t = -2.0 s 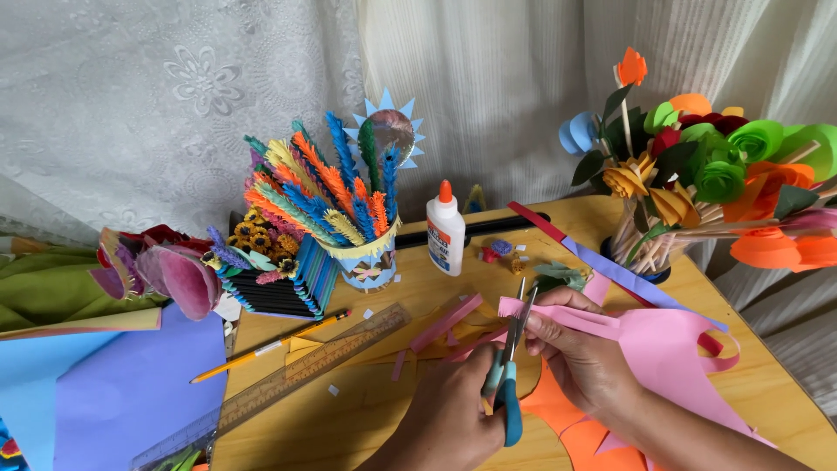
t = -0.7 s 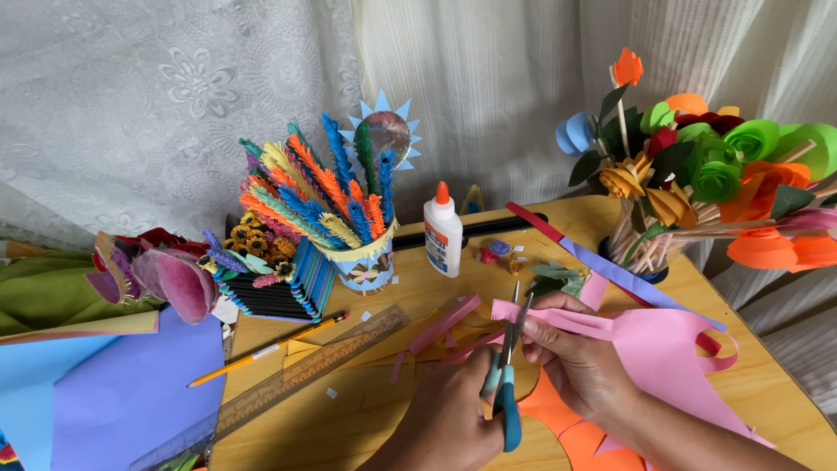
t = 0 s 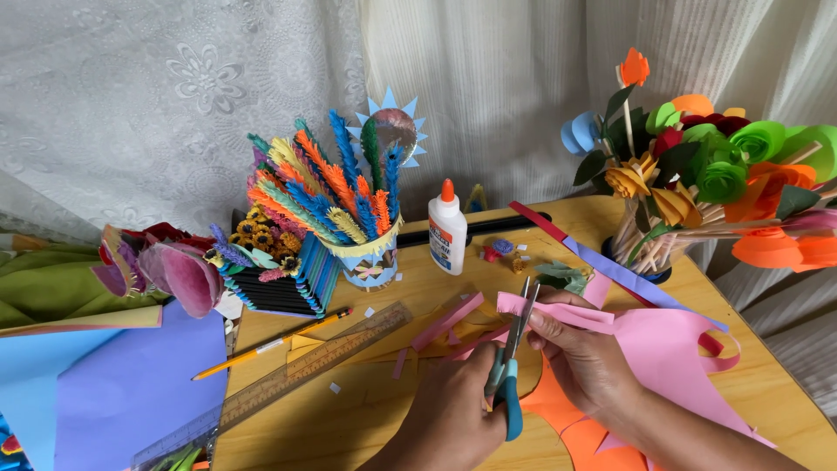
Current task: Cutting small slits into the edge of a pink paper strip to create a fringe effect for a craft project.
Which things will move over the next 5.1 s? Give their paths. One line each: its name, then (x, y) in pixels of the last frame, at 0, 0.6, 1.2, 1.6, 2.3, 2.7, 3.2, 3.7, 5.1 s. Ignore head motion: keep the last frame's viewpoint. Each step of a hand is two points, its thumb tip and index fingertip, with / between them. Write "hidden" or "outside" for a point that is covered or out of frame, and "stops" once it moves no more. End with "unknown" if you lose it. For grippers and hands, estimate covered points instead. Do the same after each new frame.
left hand: (498, 401)/(500, 381) (500, 392)/(499, 373) (506, 405)/(507, 379) (510, 397)/(505, 377) (500, 394)/(508, 361) (503, 395)/(507, 361) (506, 401)/(509, 373) stops
right hand: (533, 317)/(540, 316) (530, 314)/(530, 308) (529, 318)/(535, 312) (526, 313)/(510, 303) (527, 312)/(520, 299) (530, 314)/(531, 304) stops

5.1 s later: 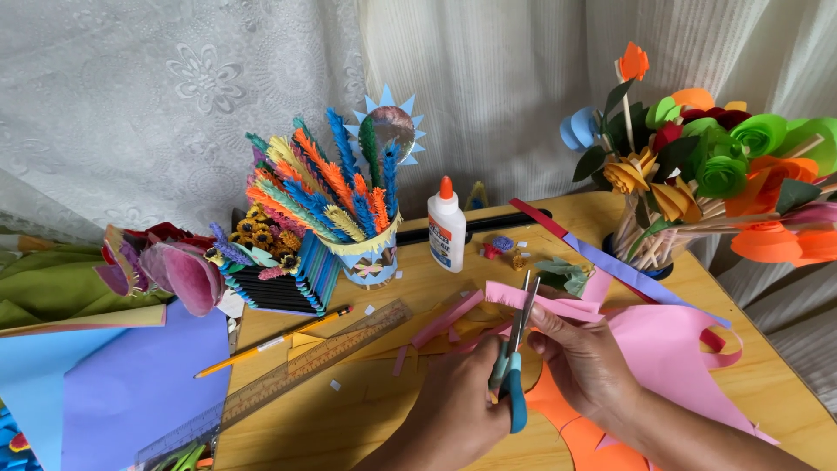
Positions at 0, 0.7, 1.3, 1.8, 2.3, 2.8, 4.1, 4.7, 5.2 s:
fringed pink paper strip: (541, 304) (540, 304) (538, 303) (537, 301) (534, 301) (531, 305) (530, 305) (526, 299) (522, 302)
left hand: (507, 392)/(506, 372) (507, 388)/(507, 361) (505, 395)/(511, 362) (500, 390)/(509, 345) (498, 388)/(510, 349) (511, 396)/(508, 369) (511, 398)/(512, 369) (487, 389)/(491, 371) (500, 390)/(504, 371)

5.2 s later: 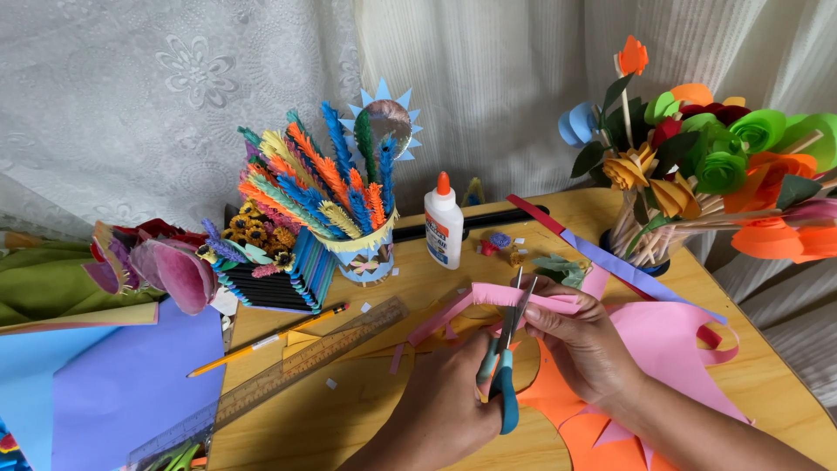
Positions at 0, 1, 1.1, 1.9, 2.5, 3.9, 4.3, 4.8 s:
teal-handled scissors: (504, 343) (503, 341) (503, 342) (498, 354) (484, 358) (498, 353) stops
fringed pink paper strip: (521, 298) (524, 296) (523, 296) (511, 307) (500, 313) (510, 312) (511, 309) (509, 304)
left hand: (499, 387)/(502, 368) (494, 388)/(504, 351) (495, 386)/(501, 357) (491, 401)/(489, 393) (462, 407)/(458, 398) (484, 406)/(487, 388) (481, 404)/(485, 384) (488, 395)/(486, 377)
right hand: (526, 313)/(517, 300) (529, 307)/(525, 297) (527, 309)/(526, 304) (519, 321)/(519, 312) (516, 322)/(513, 316) (520, 322)/(519, 322) (521, 320)/(525, 313) (522, 317)/(523, 311)

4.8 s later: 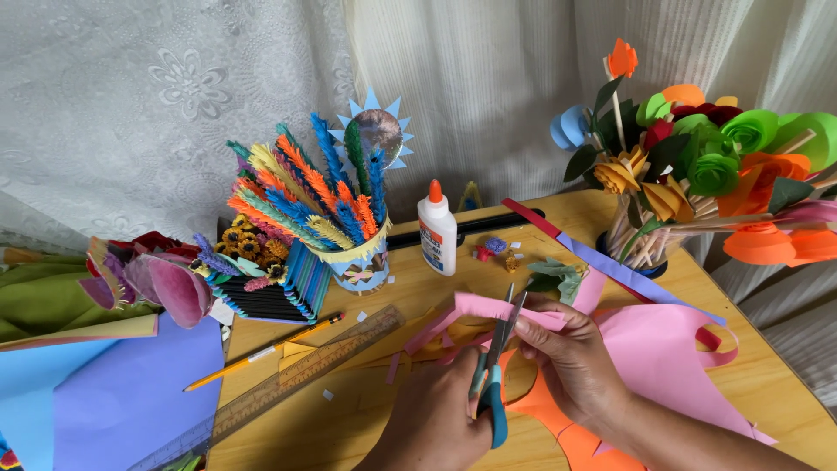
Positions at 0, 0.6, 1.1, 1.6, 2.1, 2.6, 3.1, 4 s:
left hand: (485, 404)/(482, 386) (485, 408)/(478, 395) (484, 411)/(480, 394) (487, 409)/(481, 392) (491, 406)/(502, 375) (488, 403)/(495, 377) (486, 408)/(486, 394) (487, 408)/(493, 389)
right hand: (518, 324)/(519, 317) (512, 324)/(490, 323) (517, 326)/(511, 310) (509, 320)/(486, 325) (512, 317)/(487, 315) (517, 319)/(505, 315) (518, 321)/(513, 318) (516, 326)/(514, 315)

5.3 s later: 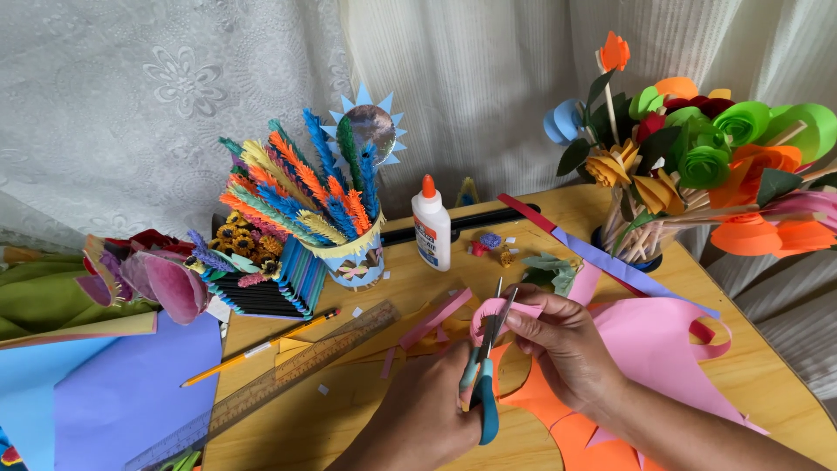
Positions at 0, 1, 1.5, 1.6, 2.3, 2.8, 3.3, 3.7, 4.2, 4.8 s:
left hand: (476, 403)/(472, 388) (479, 409)/(469, 398) (464, 413)/(456, 407) (464, 416)/(458, 405) (466, 406)/(471, 390) (467, 407)/(474, 385) (464, 403)/(471, 386) (470, 406)/(491, 371) (470, 406)/(470, 395) (469, 402)/(476, 374)
right hand: (510, 318)/(510, 308) (507, 323)/(505, 315) (503, 330)/(506, 325) (504, 330)/(511, 327) (510, 323)/(514, 317) (509, 322)/(514, 324) (510, 322)/(512, 322) (512, 324)/(518, 317) stops

